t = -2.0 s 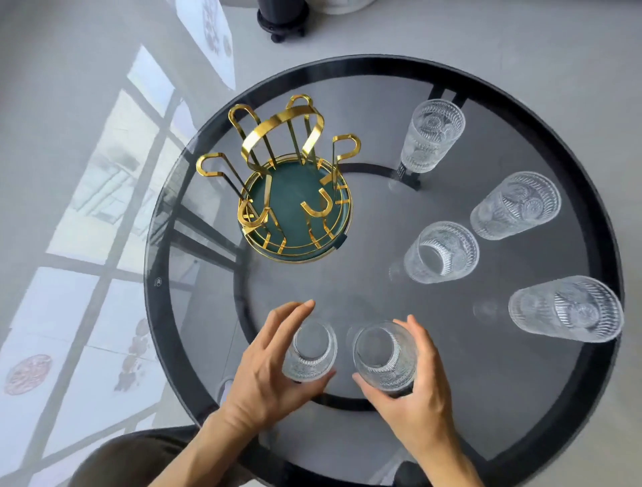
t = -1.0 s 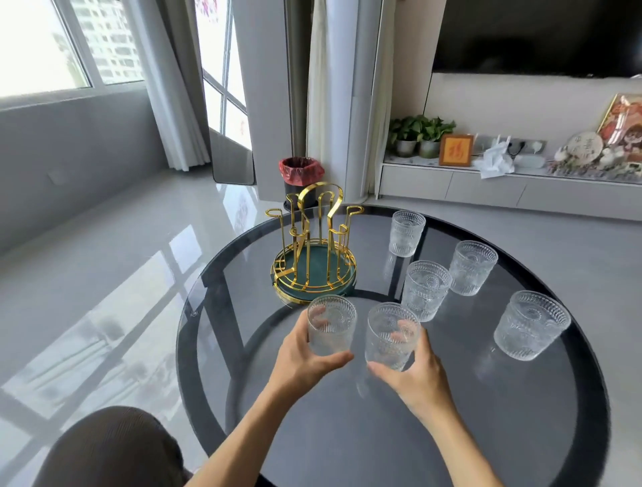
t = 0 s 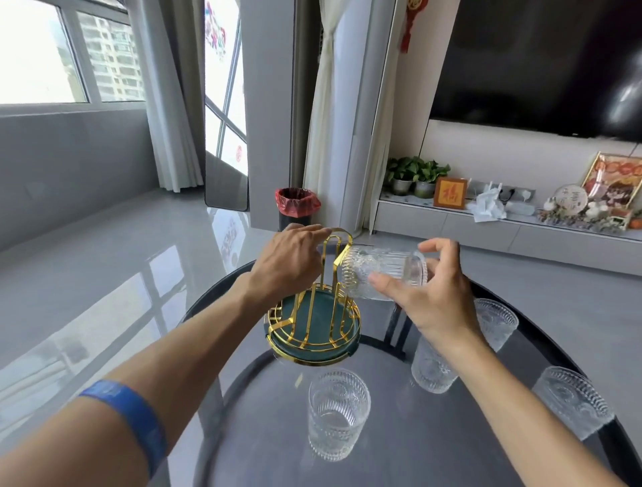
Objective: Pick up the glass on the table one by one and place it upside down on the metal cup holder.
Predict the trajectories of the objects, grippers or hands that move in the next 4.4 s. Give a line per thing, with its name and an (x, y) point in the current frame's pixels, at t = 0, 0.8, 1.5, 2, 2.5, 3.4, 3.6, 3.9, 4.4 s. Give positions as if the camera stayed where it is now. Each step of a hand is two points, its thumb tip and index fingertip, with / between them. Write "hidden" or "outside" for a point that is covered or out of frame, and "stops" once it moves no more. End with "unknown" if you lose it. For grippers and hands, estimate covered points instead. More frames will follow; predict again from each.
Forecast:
ribbed clear glass: (383, 273) (350, 312) (352, 306) stops
ribbed clear glass: (337, 414) (337, 414) (350, 422) (417, 304) (388, 245) (370, 275) stops
ribbed clear glass: (434, 367) (434, 367) (434, 367) (434, 367) (434, 367) (434, 367) (434, 367) (434, 367) (450, 354)
left hand: (307, 250)/(326, 227) (311, 269)/(330, 228) (377, 443)/(364, 366) (398, 303)/(389, 240) (344, 247)/(346, 227) (357, 253)/(346, 224) (408, 308)/(408, 262) (471, 375)/(454, 309) (477, 368)/(448, 308)
right hand: (368, 277)/(413, 252) (338, 306)/(348, 283) (391, 399)/(387, 398) (446, 285)/(420, 284) (377, 241)/(389, 216) (392, 299)/(389, 262) (460, 337)/(454, 312) (483, 374)/(482, 346) (486, 362)/(479, 359)

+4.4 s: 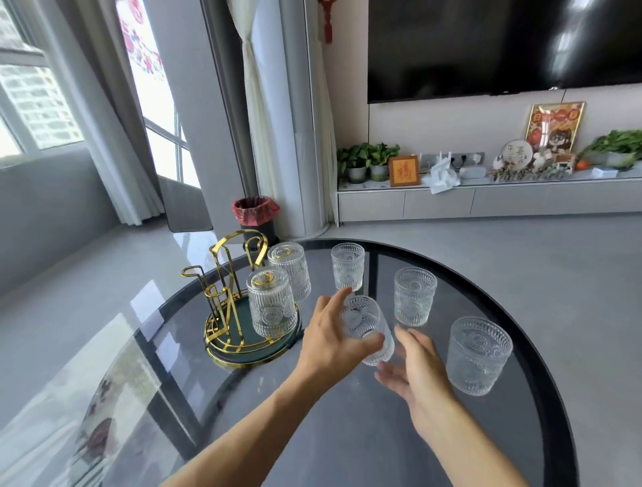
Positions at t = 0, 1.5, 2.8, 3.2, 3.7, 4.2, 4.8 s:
ribbed clear glass: (366, 327) (247, 236) (258, 253) stops
ribbed clear glass: (478, 355) (478, 355) (478, 355) (474, 353) (361, 365) (269, 307) (220, 193)
left hand: (380, 335)/(354, 284) (223, 261)/(224, 231) (334, 343)/(321, 288) (391, 370)/(378, 310) (371, 400)/(352, 316) (270, 312)/(246, 256) (217, 263)/(217, 235)
right hand: (392, 327)/(394, 326) (245, 233)/(252, 212) (392, 327)/(385, 323) (451, 353)/(505, 311) (335, 389)/(369, 313) (289, 297)/(263, 306) (202, 187)/(227, 166)

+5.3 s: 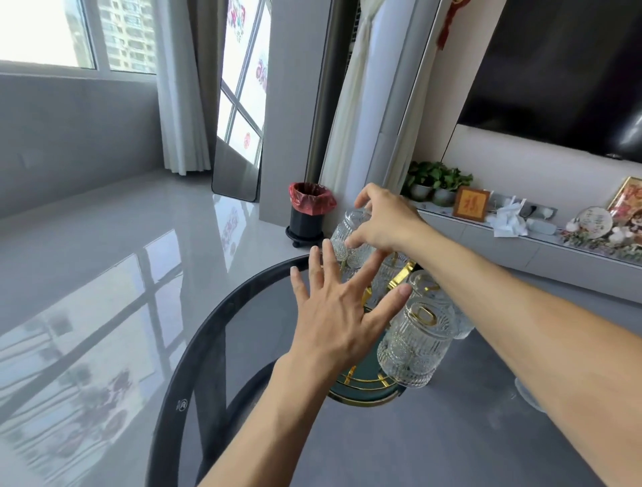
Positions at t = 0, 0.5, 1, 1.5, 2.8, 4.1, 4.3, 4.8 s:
ribbed clear glass: (353, 241) (353, 262) stops
ribbed clear glass: (529, 395) (529, 395) (529, 395) (529, 395) (485, 370) (325, 280) (316, 295) (324, 298)
left hand: (405, 288)/(387, 241) (401, 293)/(385, 244) (423, 317)/(389, 251) (592, 464)/(588, 379) (576, 426)/(523, 317) (340, 309)/(273, 254) (336, 308)/(276, 255) (349, 324)/(315, 270)
right hand: (342, 246)/(356, 210) (339, 247)/(352, 251) (470, 263)/(462, 273) (592, 421)/(594, 405) (551, 377)/(507, 372) (314, 284)/(330, 251) (309, 297)/(322, 268) (360, 282)/(355, 266)

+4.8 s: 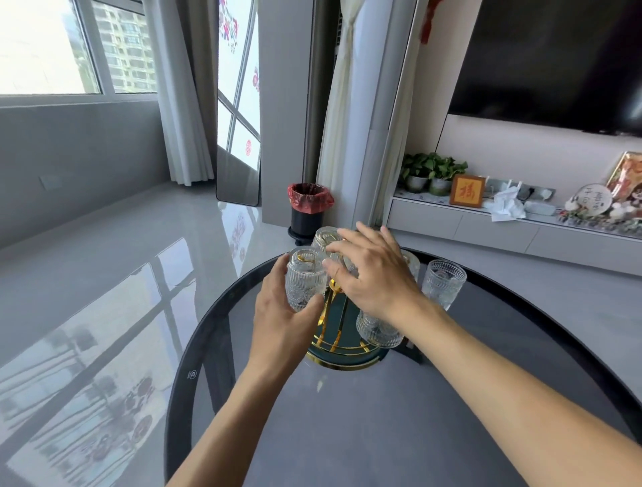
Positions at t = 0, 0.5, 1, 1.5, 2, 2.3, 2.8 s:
ribbed clear glass: (441, 284) (441, 284) (441, 284) (440, 293) (481, 338) (450, 339) (339, 294)
left hand: (320, 294)/(291, 252) (460, 422)/(453, 363) (463, 407)/(450, 358) (461, 404)/(446, 357) (438, 402)/(459, 348) (414, 343)/(448, 294) (373, 319)/(331, 268)
right hand: (325, 259)/(326, 248) (472, 309)/(486, 291) (440, 307)/(469, 291) (426, 306)/(446, 294) (477, 358)/(473, 327) (452, 348)/(440, 309) (402, 247)/(373, 222)

